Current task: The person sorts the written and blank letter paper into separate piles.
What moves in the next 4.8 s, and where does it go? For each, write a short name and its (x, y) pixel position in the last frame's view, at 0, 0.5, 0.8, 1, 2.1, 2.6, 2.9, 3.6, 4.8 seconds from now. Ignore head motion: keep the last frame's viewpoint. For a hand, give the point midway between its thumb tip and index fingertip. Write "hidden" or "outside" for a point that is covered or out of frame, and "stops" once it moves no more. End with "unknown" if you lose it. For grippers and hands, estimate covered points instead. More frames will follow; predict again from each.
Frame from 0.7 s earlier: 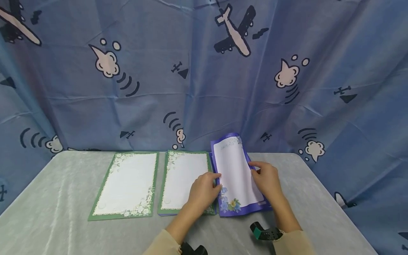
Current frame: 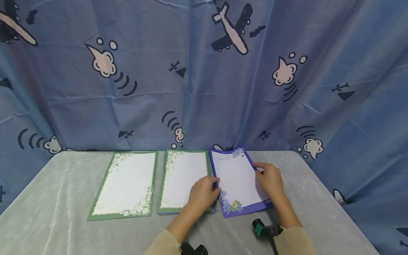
left hand: (227, 184) (228, 185) (227, 185) (227, 186) (227, 185) (228, 183) (215, 183) (174, 176) (175, 178)
right hand: (263, 167) (266, 169) (263, 172) (263, 172) (263, 174) (261, 173) (262, 173) (261, 173) (214, 182)

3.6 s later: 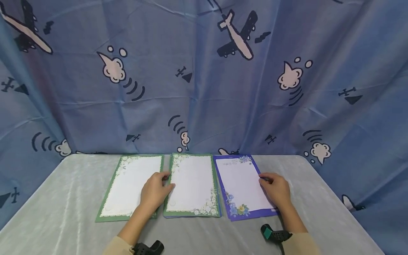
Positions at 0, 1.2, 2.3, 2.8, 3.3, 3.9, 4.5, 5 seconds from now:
green-bordered letter paper: (192, 184) (192, 183) (194, 178) (195, 177) (197, 175) (201, 171) (186, 154) (162, 139)
left hand: (180, 179) (180, 181) (181, 177) (182, 177) (184, 173) (185, 164) (165, 149) (138, 139)
right hand: (267, 177) (220, 186) (221, 184) (223, 183) (227, 175) (232, 164) (222, 149) (200, 133)

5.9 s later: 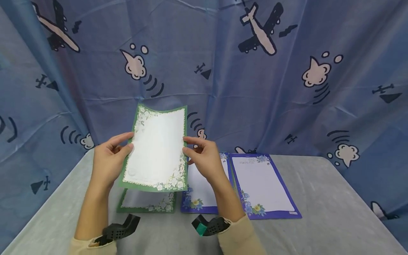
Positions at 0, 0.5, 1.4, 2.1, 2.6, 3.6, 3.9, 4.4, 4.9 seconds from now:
green-bordered letter paper: (157, 149) (152, 159) (151, 176) (150, 177) stops
left hand: (141, 139) (139, 148) (142, 163) (139, 165) (139, 166) (138, 172) (139, 172) (173, 161) (195, 168)
right hand: (190, 144) (181, 157) (181, 173) (202, 164) (223, 170) (226, 177) stops

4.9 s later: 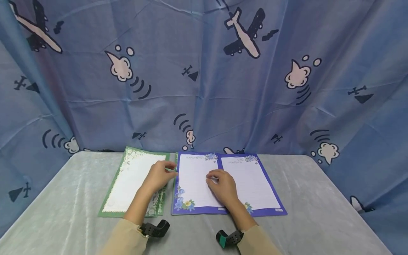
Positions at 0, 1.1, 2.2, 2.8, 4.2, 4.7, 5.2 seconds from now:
purple-bordered letter paper: (198, 183) (199, 180) (198, 172) (207, 161) (255, 164) (259, 165) (257, 171)
left hand: (184, 169) (188, 174) (184, 163) (190, 153) (234, 153) (237, 157) (236, 164)
right hand: (214, 178) (218, 174) (227, 163) (238, 154) (288, 151) (290, 152) (287, 156)

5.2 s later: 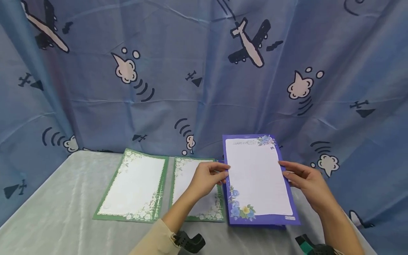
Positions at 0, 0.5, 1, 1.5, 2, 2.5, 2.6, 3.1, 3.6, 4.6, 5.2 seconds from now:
purple-bordered letter paper: (257, 179) (257, 189) (252, 193) (250, 195) (250, 196) (250, 195) (249, 194) (249, 193) (248, 191) stops
left hand: (236, 171) (237, 184) (235, 188) (234, 190) (233, 190) (232, 189) (232, 189) (232, 186) (233, 185) (189, 178) (185, 179)
right hand: (287, 166) (281, 172) (275, 179) (271, 184) (271, 185) (272, 184) (274, 183) (274, 183) (271, 182) (231, 185) (223, 180)

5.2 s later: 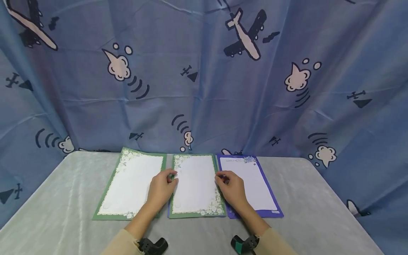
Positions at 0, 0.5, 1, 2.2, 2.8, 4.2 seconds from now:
green-bordered letter paper: (196, 184) (196, 184) (198, 184) (200, 180) (205, 178) (201, 171)
left hand: (184, 176) (185, 177) (186, 178) (191, 170) (190, 167) (186, 159)
right hand: (222, 176) (222, 177) (223, 177) (228, 172) (233, 166) (232, 161)

